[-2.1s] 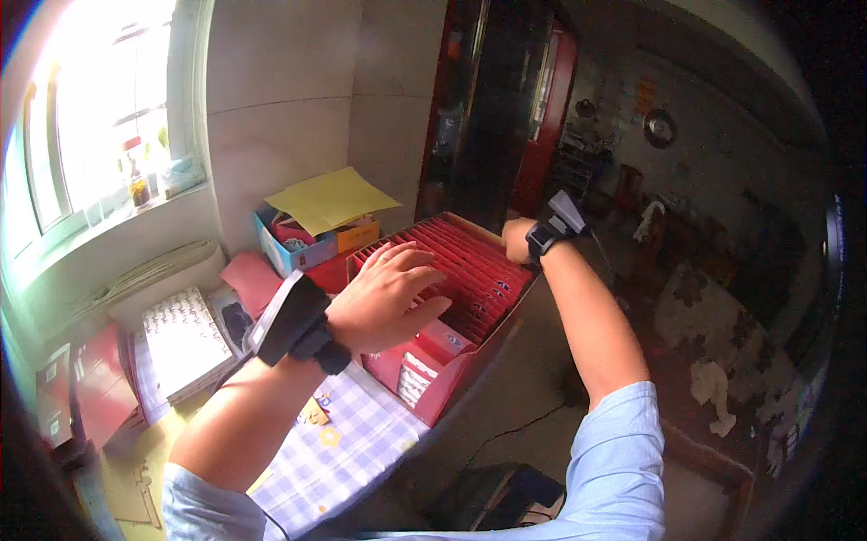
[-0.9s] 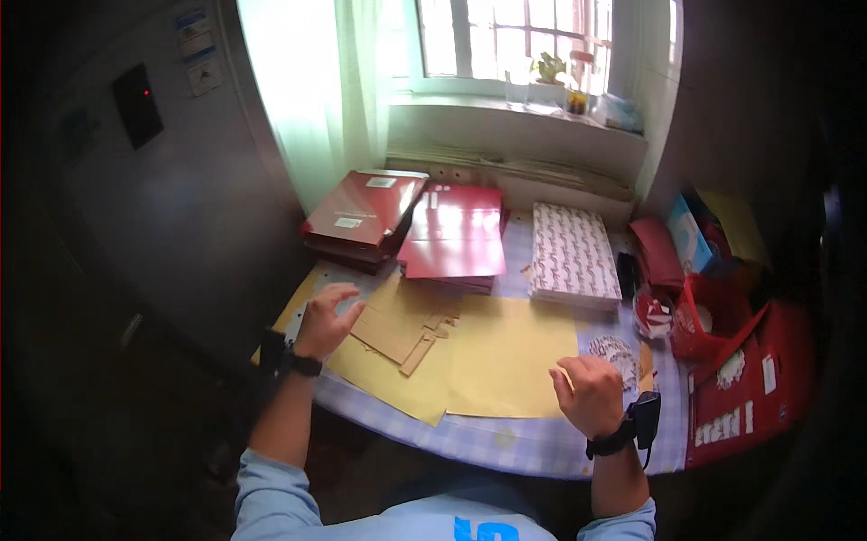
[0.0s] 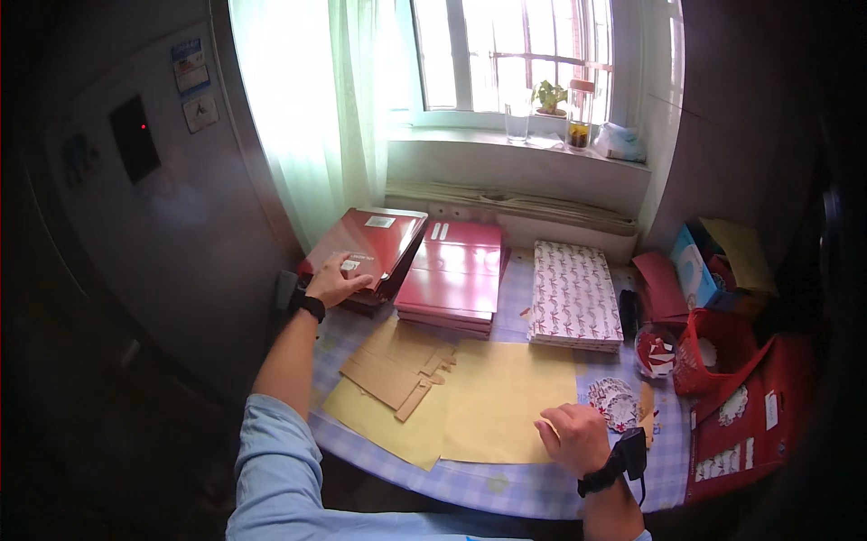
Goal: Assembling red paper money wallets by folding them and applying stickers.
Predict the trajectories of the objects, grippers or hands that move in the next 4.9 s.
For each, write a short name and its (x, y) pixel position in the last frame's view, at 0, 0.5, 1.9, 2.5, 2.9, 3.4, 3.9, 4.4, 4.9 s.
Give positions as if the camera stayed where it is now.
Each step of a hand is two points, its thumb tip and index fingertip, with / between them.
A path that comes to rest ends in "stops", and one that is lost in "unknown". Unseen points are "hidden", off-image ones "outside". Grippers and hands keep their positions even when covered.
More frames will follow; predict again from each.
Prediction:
red money wallet packaging card: (366, 243) (368, 235) (526, 385) (588, 340) (559, 331) (539, 406) (506, 461) (502, 466) (499, 465)
left hand: (369, 276)/(356, 256) (358, 270)/(350, 274) (479, 417)/(480, 383) (554, 393)/(552, 361) (519, 358)/(529, 341) (503, 446)/(498, 417) (462, 463)/(469, 423) (473, 463)/(481, 417) (476, 451)/(479, 442)
right hand: (539, 426)/(547, 423) (538, 427)/(545, 424) (590, 453)/(583, 439) (654, 399)/(655, 375) (650, 412)/(648, 408) (617, 428)/(607, 410) (574, 452)/(592, 425) (528, 456)/(534, 418) (522, 451)/(524, 445)

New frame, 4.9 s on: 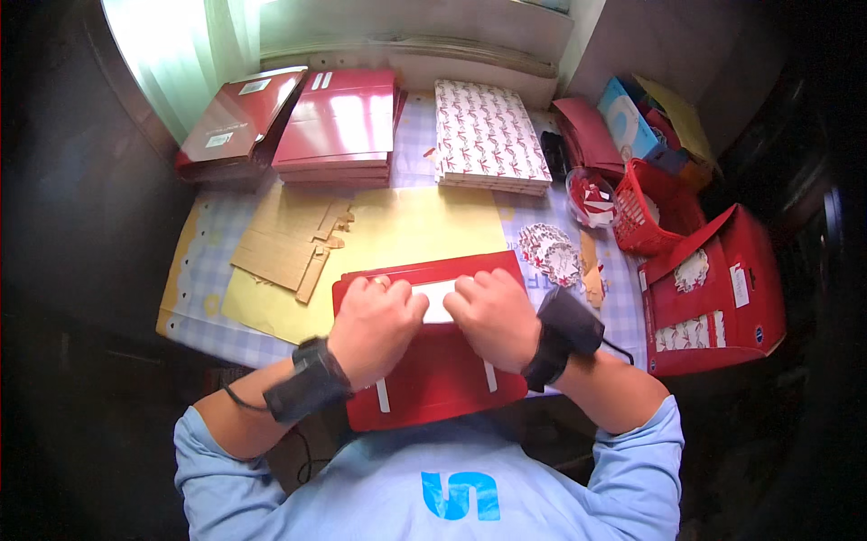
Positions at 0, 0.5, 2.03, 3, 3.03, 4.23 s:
left hand: (402, 326)/(404, 315) (404, 368)/(411, 346) (392, 338)/(386, 313) (398, 347)/(404, 335) (397, 349)/(403, 337) (411, 390)/(425, 333)
right hand: (457, 319)/(458, 312) (460, 362)/(444, 338) (460, 330)/(460, 310) (466, 337)/(469, 335) (466, 339)/(469, 337) (471, 284)/(473, 268)

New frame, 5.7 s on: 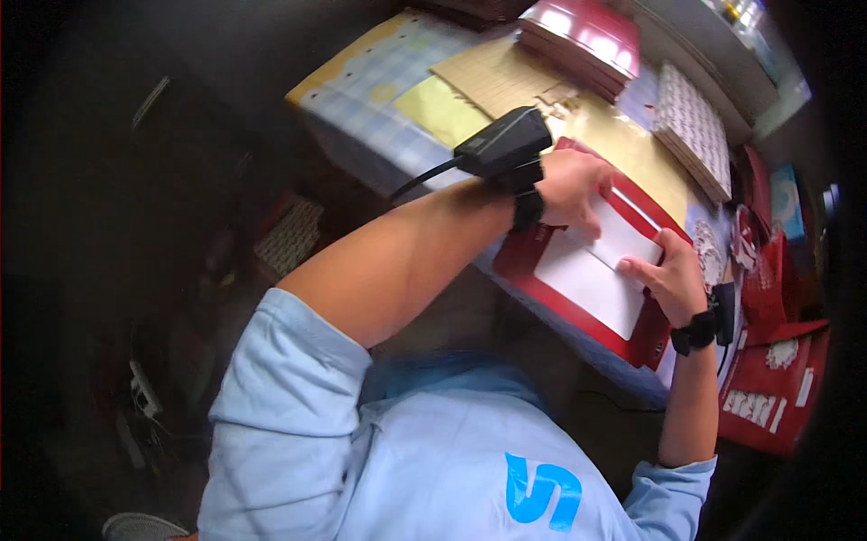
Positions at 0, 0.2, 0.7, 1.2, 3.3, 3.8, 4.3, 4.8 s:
red money wallet packaging card: (596, 257) (591, 260) (593, 260) (596, 259) (608, 257) (609, 261) (608, 259) (617, 246)
left hand: (591, 237)/(601, 193) (576, 232)/(590, 196) (576, 214)/(593, 197) (562, 254)/(573, 245) (558, 251)/(570, 199) (539, 325)/(577, 283) (543, 325)/(564, 301) (557, 314)/(575, 296)
right hand: (620, 267)/(645, 259) (615, 266)/(635, 254) (622, 267)/(631, 246) (605, 284)/(608, 281) (617, 331)/(616, 311) (647, 375)/(649, 367) (651, 359)/(656, 347) (644, 360)/(664, 332)

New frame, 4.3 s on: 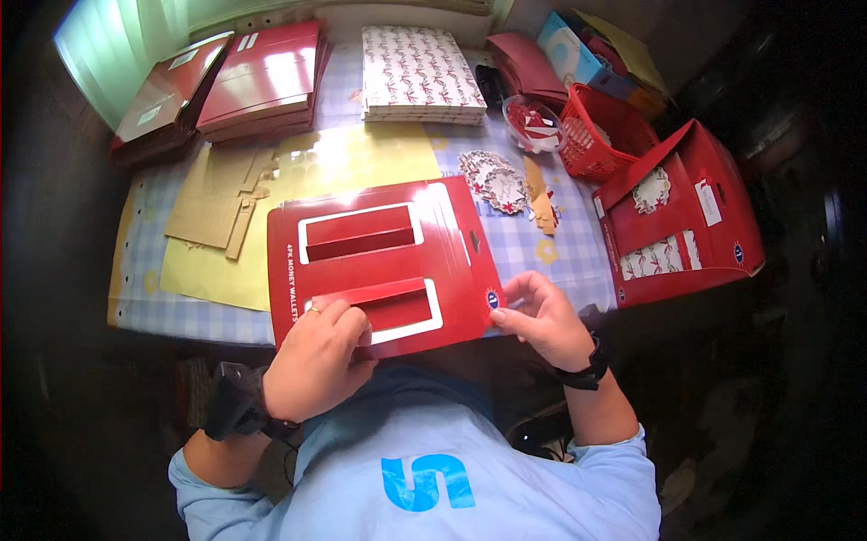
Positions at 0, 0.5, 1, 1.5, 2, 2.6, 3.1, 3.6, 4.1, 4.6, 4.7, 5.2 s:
red money wallet packaging card: (382, 268) (378, 256) (379, 255) (387, 255) (390, 258) (387, 260) (395, 249) (383, 244) stops
left hand: (367, 361)/(360, 340) (368, 349)/(367, 328) (372, 344)/(368, 330) (378, 337)/(373, 322) (370, 336)/(367, 326) (357, 335)/(355, 318) (362, 322)/(359, 301) (364, 322)/(367, 304) (380, 378)/(371, 334) (366, 369)/(369, 331) (361, 371)/(365, 332) (323, 366)/(318, 332)
right hand: (495, 311)/(499, 292) (486, 319)/(488, 282) (465, 324)/(472, 303) (464, 329)/(479, 297) (435, 325)/(431, 310) (448, 328)/(443, 307) (445, 312)/(432, 295) (422, 364)/(408, 324) (413, 363)/(396, 321) (421, 360)/(405, 326) (445, 356)/(434, 320) (451, 348)/(444, 318)

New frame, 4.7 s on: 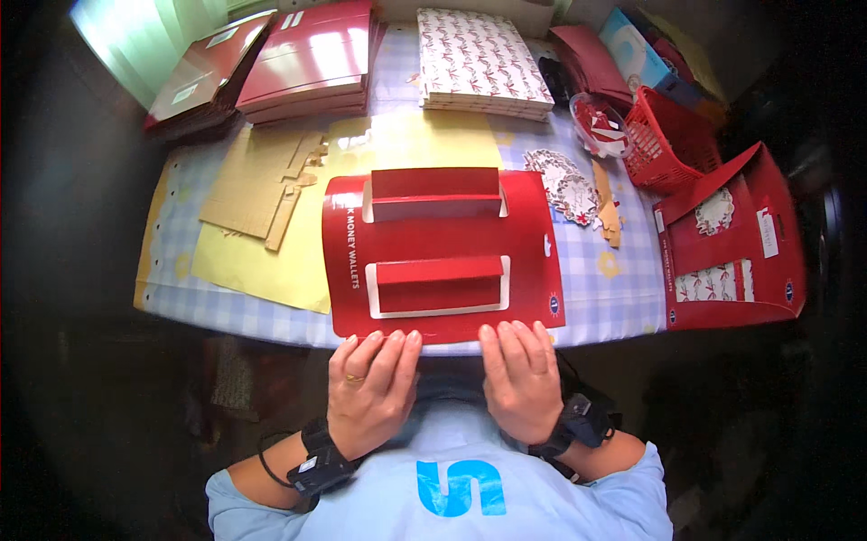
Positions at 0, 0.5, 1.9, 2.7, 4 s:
red money wallet packaging card: (440, 252) (442, 252) (511, 254) (454, 244) (452, 279)
left hand: (403, 377)/(414, 340) (364, 370)/(364, 337) (381, 332)/(356, 259) (337, 307)/(328, 302) (454, 376)/(487, 341)
right hand: (493, 370)/(488, 332) (501, 361)/(499, 332) (404, 200)/(435, 181) (565, 328)/(576, 278) (508, 377)/(496, 342)

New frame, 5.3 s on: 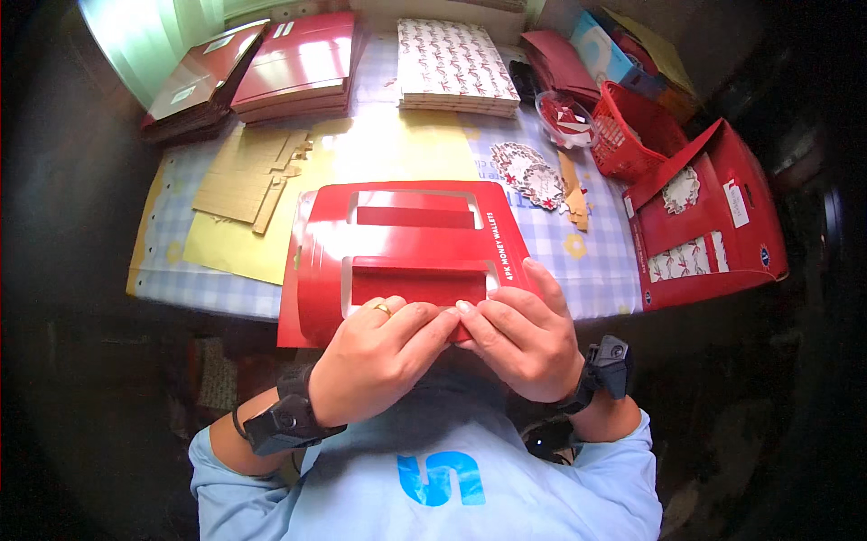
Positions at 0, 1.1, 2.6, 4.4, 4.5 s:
red money wallet packaging card: (406, 260) (422, 280) (441, 277) (437, 241) (426, 247)
left hand: (434, 346)/(452, 317) (380, 371)/(412, 381) (388, 341)/(401, 335) (249, 294)/(244, 280) (245, 300)/(244, 285)
right hand: (476, 341)/(467, 313) (467, 360)/(444, 342) (453, 352)/(442, 324) (591, 217)/(576, 196) (593, 216)/(577, 198)

